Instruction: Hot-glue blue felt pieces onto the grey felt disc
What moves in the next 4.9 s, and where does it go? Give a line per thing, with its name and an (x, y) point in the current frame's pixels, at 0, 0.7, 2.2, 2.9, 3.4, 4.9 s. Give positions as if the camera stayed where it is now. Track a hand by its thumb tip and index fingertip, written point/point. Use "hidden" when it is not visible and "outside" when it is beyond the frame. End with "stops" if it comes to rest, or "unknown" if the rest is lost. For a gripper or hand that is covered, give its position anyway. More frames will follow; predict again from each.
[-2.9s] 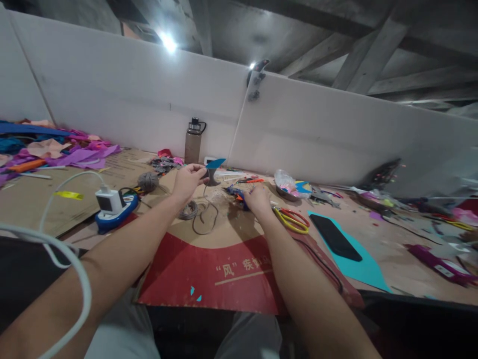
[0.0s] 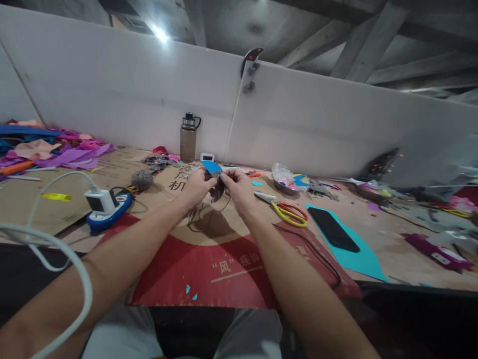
grey yarn-wrapped piece with blue felt tip: (215, 179) (217, 178) (199, 169) (199, 173) (200, 173) (199, 168)
blue hot glue gun: hidden hidden hidden (239, 169) (229, 168) (232, 168)
left hand: (221, 180)/(223, 175) (220, 177)/(222, 176) (195, 163)/(195, 162) (199, 169)/(196, 169) (202, 169)/(197, 173) (199, 166)/(198, 168)

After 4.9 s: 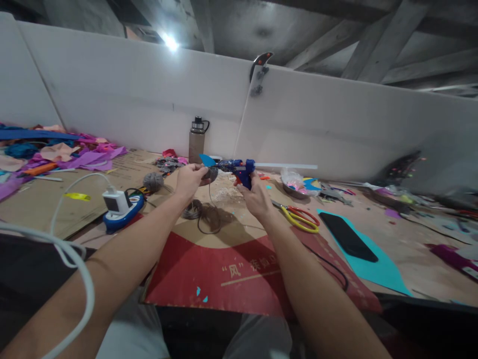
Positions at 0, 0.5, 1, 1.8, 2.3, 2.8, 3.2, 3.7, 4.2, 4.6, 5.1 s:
grey yarn-wrapped piece with blue felt tip: (209, 171) (209, 170) (212, 170) (219, 172) (225, 177) (226, 178) (228, 178) (229, 177) (230, 178) (233, 176) (235, 180)
blue hot glue gun: (243, 171) (246, 169) (245, 178) (243, 192) (243, 192) (243, 192) (243, 192) hidden hidden hidden hidden
left hand: (209, 168)/(208, 170) (209, 167)/(208, 168) (211, 168)/(209, 170) (220, 172)/(218, 172) (226, 175)/(222, 176) (225, 176)/(222, 176) (224, 175)/(224, 175) (226, 175)/(225, 175) (227, 174)/(225, 174) (230, 176)/(233, 175) (233, 176)/(233, 175)

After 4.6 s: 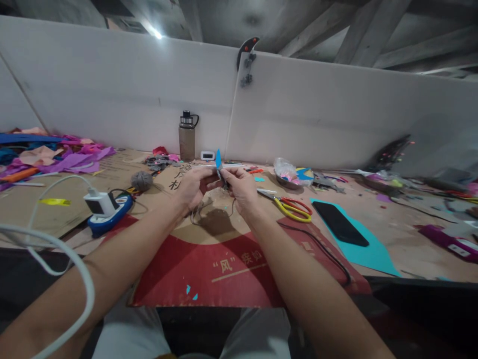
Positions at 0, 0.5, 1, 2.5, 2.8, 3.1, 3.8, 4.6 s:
grey yarn-wrapped piece with blue felt tip: (220, 172) (224, 175) (220, 175) (189, 161) (193, 167) (196, 168) (200, 170) (200, 168)
blue hot glue gun: hidden hidden hidden (240, 177) (239, 165) (232, 165) (228, 167) (224, 168)
left hand: (218, 171)/(220, 170) (221, 171)/(221, 170) (217, 171)/(218, 172) (183, 159)/(180, 159) (186, 163)/(183, 162) (190, 164)/(186, 164) (197, 164)/(193, 168) (197, 164)/(194, 167)
right hand: (222, 170)/(223, 172) (223, 170)/(223, 173) (220, 173)/(220, 176) (240, 187)/(241, 185) (234, 174)/(237, 166) (227, 175)/(226, 169) unknown

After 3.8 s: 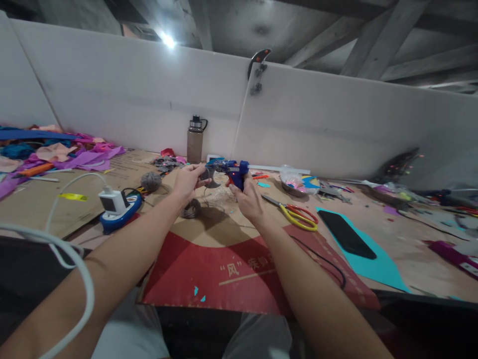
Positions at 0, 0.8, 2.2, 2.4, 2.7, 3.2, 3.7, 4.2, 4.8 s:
grey yarn-wrapped piece with blue felt tip: (209, 173) (209, 171) (207, 168) (207, 168) (207, 167) (211, 168) (220, 171) stops
blue hot glue gun: (239, 171) (235, 172) (238, 170) (239, 170) (243, 171) (243, 195) (255, 196) (255, 196) hidden
left hand: (208, 166)/(203, 170) (207, 166)/(203, 169) (204, 164)/(202, 167) (204, 164)/(201, 166) (202, 164)/(200, 165) (207, 165)/(204, 167) (216, 168)/(214, 170) stops

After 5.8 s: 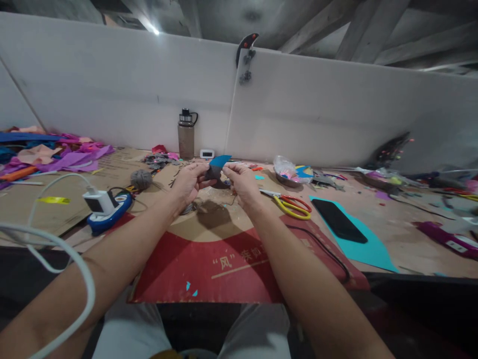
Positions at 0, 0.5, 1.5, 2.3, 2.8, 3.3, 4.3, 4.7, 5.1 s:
grey yarn-wrapped piece with blue felt tip: (216, 171) (219, 175) (217, 175) (213, 172) (216, 174) (210, 172) (200, 163) stops
blue hot glue gun: hidden hidden hidden hidden hidden hidden (242, 182) (234, 160) (230, 163)
left hand: (210, 166)/(208, 166) (220, 173)/(217, 168) (220, 177)/(221, 174) (212, 169)/(212, 168) (216, 170)/(214, 171) (208, 168)/(208, 170) (198, 159)/(197, 160) stops
right hand: (223, 167)/(222, 170) (221, 168)/(220, 172) (224, 171)/(223, 174) (223, 170)/(222, 171) (224, 170)/(224, 173) (222, 173)/(225, 171) (236, 187)/(238, 187) (229, 176)/(228, 167) (225, 176)/(226, 169)

